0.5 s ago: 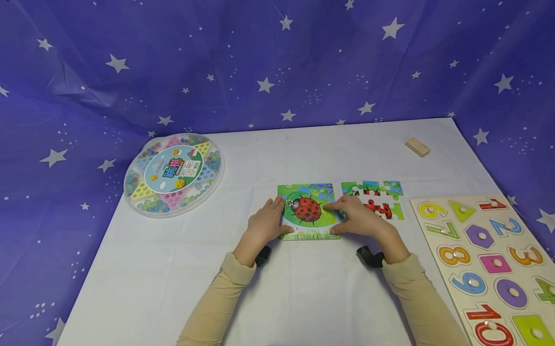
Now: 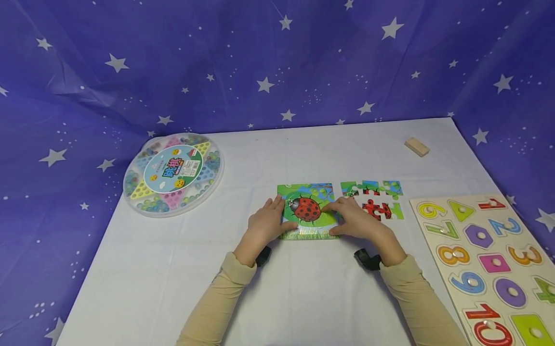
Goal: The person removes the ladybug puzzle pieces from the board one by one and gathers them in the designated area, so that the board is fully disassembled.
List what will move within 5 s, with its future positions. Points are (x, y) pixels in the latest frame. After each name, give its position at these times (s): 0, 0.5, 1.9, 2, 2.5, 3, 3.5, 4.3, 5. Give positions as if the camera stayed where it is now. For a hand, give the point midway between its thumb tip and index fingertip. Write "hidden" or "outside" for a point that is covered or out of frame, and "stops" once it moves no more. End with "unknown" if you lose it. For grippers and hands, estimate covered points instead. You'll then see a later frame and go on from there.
green grass corner puzzle piece: (326, 230) (327, 230) (350, 214) (361, 214) (387, 230) (393, 241) stops
right hand: (324, 224) (326, 225) (352, 215) (363, 216) (387, 230) (393, 241) (372, 230) (307, 226) (311, 231)

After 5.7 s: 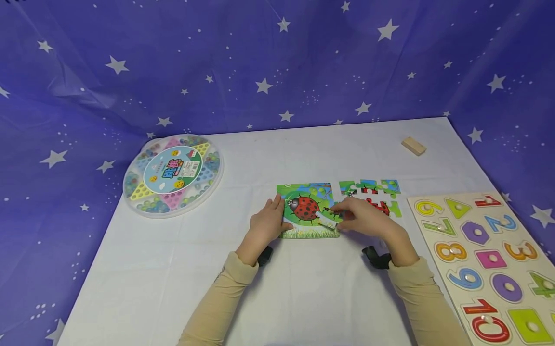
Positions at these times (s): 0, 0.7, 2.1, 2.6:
grass edge puzzle piece with ladybug legs: (329, 218) (358, 234) hidden (367, 235)
right hand: (333, 221) (361, 236) (315, 214) (293, 226)

